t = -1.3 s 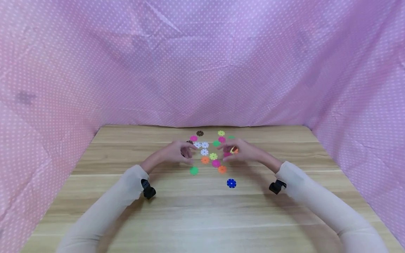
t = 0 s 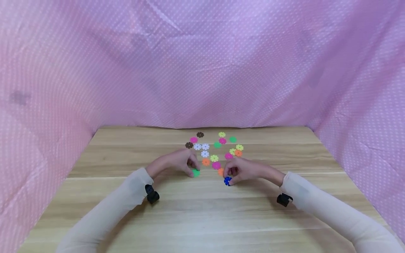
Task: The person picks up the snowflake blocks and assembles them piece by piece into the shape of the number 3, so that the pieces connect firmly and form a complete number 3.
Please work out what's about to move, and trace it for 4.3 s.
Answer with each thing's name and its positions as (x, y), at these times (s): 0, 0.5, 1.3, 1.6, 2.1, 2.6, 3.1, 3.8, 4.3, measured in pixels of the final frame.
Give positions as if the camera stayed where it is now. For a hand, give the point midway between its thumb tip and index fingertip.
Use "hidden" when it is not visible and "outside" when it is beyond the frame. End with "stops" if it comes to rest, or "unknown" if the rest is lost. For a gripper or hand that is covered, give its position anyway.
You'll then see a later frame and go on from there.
green snowflake block: (196, 173) (198, 173) (199, 172) (199, 172) (203, 150) (202, 139) stops
blue snowflake block: (228, 181) (229, 181) (229, 180) (228, 177) (218, 148) (213, 136) stops
left hand: (195, 175) (197, 175) (198, 176) (197, 174) (201, 150) (199, 138) (203, 139) stops
right hand: (226, 183) (227, 186) (228, 183) (225, 179) (216, 148) (212, 136) stops

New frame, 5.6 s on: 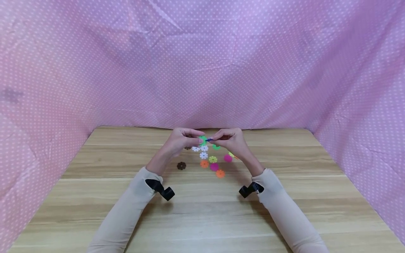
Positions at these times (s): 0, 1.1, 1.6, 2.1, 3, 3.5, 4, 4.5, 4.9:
orange snowflake block: (220, 174) (220, 174) (220, 174) (221, 173) (219, 153) (214, 139) stops
right hand: (210, 141) (211, 145) (218, 170) (219, 176) (217, 153) (213, 138) stops

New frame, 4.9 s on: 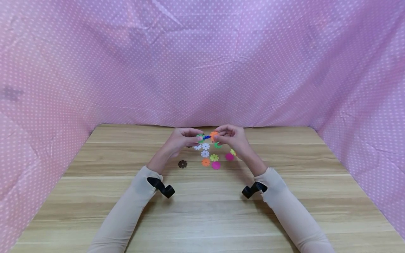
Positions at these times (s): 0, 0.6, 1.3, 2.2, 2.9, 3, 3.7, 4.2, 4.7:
green snowflake block: (201, 137) (198, 135) (200, 137) (199, 150) (197, 148) (197, 148) (197, 147) (197, 145) (196, 141)
orange snowflake block: (215, 136) (213, 137) (213, 137) (209, 139) (205, 135) (205, 135) (205, 134) (203, 133) (205, 130)
pink snowflake block: (216, 165) (216, 165) (216, 165) (216, 165) (216, 165) (216, 165) (218, 163) (215, 134) (212, 130)
right hand: (213, 135) (212, 136) (213, 136) (212, 139) (214, 166) (213, 167) (216, 164) (213, 134) (212, 129)

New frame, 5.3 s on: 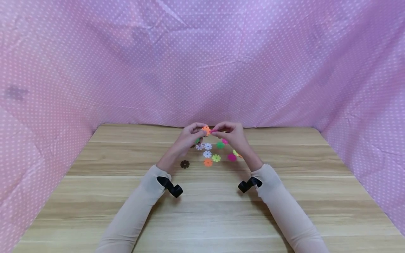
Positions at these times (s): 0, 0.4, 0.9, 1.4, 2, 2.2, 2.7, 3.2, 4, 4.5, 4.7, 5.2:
orange snowflake block: (206, 130) (205, 130) (204, 130) (203, 131) (204, 131) (204, 131) (203, 130) (197, 129) (200, 132) stops
pink snowflake block: (213, 131) (213, 132) (211, 132) (210, 133) (210, 133) (209, 133) (208, 132) (200, 131) (204, 134) stops
yellow snowflake block: (216, 158) (216, 158) (216, 158) (216, 158) (216, 158) (216, 158) (216, 158) (216, 158) (215, 158) (215, 159) (216, 159) (216, 145)
right hand: (212, 131) (211, 132) (211, 131) (210, 133) (209, 134) (209, 133) (209, 133) (213, 136) (212, 159) (214, 160) (215, 160) (214, 143)

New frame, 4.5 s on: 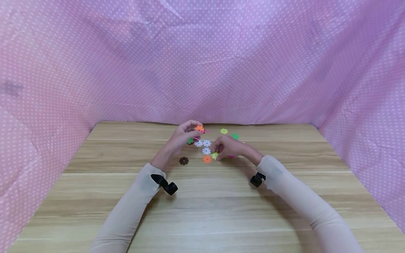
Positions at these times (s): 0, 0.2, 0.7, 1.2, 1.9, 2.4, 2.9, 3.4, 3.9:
yellow snowflake block: (215, 155) (215, 156) (215, 141) (215, 135) stops
right hand: (213, 157) (214, 157) (213, 140) (215, 133) stops

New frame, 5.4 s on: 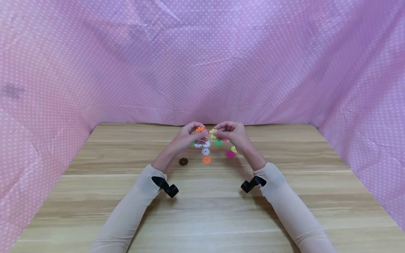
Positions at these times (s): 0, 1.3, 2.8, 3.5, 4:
green snowflake block: (194, 143) (191, 149) (191, 150) (192, 151) (194, 152)
orange snowflake block: (200, 130) (197, 136) (198, 140) (199, 140) (201, 141)
pink snowflake block: (230, 154) (230, 154) (221, 137) (216, 136) (218, 136)
right hand: (213, 131) (221, 144) (218, 138) (216, 136) (217, 135)

